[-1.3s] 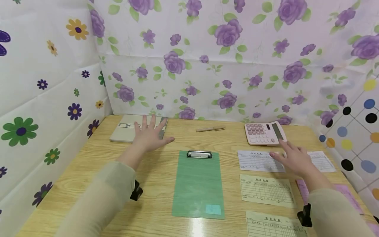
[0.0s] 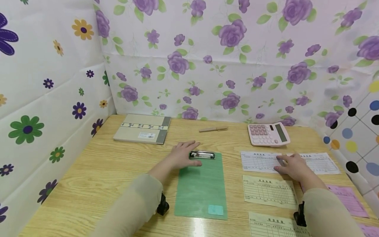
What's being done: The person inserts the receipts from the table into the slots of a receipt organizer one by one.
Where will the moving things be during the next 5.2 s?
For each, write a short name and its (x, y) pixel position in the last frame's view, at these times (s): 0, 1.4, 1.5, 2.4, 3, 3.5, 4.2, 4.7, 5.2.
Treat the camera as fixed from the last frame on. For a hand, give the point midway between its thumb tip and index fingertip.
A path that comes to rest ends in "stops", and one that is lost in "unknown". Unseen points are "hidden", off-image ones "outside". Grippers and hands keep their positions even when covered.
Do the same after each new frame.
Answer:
white paper receipt: (264, 162) (265, 162) (265, 161) (244, 156) (211, 177) (200, 179) (199, 177) (201, 171) (201, 166)
right hand: (270, 161) (272, 157) (272, 156) (255, 149) (222, 167) (211, 170) (211, 170) (214, 166) (215, 163)

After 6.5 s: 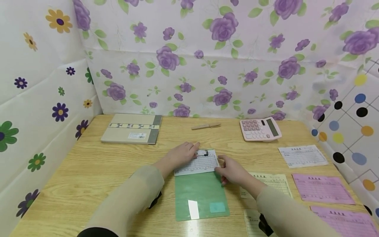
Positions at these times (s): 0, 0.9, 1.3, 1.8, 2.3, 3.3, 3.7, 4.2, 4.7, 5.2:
yellow paper receipt: (269, 184) (269, 184) (269, 184) (267, 183) (266, 183) (268, 177) (263, 167) (227, 170) (206, 171) (200, 174)
right hand: (213, 160) (258, 180) (270, 185) (272, 184) (272, 183) (274, 169) (270, 159) (233, 160) (211, 164) (207, 165)

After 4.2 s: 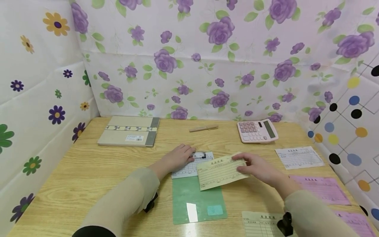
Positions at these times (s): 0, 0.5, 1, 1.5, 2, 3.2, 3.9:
yellow paper receipt: (223, 171) (205, 174) (200, 178) (195, 178) (194, 175) (194, 167) (195, 166)
right hand: (230, 161) (209, 166) (205, 167) (202, 165) (202, 164) (202, 160) (207, 162)

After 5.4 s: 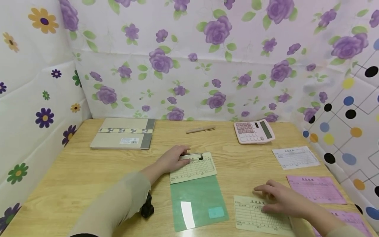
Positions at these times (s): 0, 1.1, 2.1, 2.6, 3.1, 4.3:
yellow paper receipt: (262, 215) (261, 207) (260, 205) (259, 204) (259, 203) (247, 185)
right hand: (253, 197) (259, 197) (268, 202) (268, 198) (268, 196) (257, 169)

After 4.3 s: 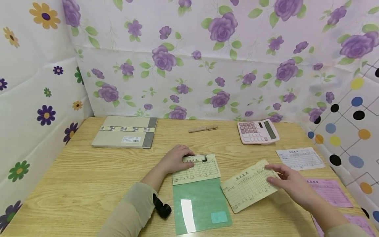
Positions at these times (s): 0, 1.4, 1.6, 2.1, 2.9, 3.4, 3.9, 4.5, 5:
yellow paper receipt: (251, 186) (195, 183) (195, 184) (195, 183) (194, 183) (195, 183) (194, 181) (195, 176) (197, 174)
right hand: (261, 170) (205, 170) (205, 169) (205, 169) (206, 168) (205, 168) (206, 168) (209, 165) (211, 164)

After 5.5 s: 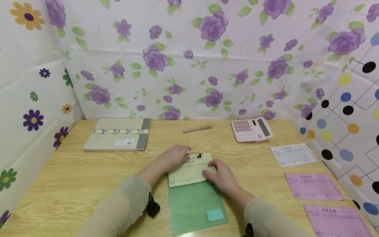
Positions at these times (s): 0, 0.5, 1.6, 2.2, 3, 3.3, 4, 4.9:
white paper receipt: (293, 155) (293, 155) (293, 155) (293, 155) (291, 157) (278, 157) (264, 158) (264, 158)
right hand: (203, 167) (202, 166) (203, 169) (223, 165) (270, 158) (257, 160) (268, 156) (272, 158)

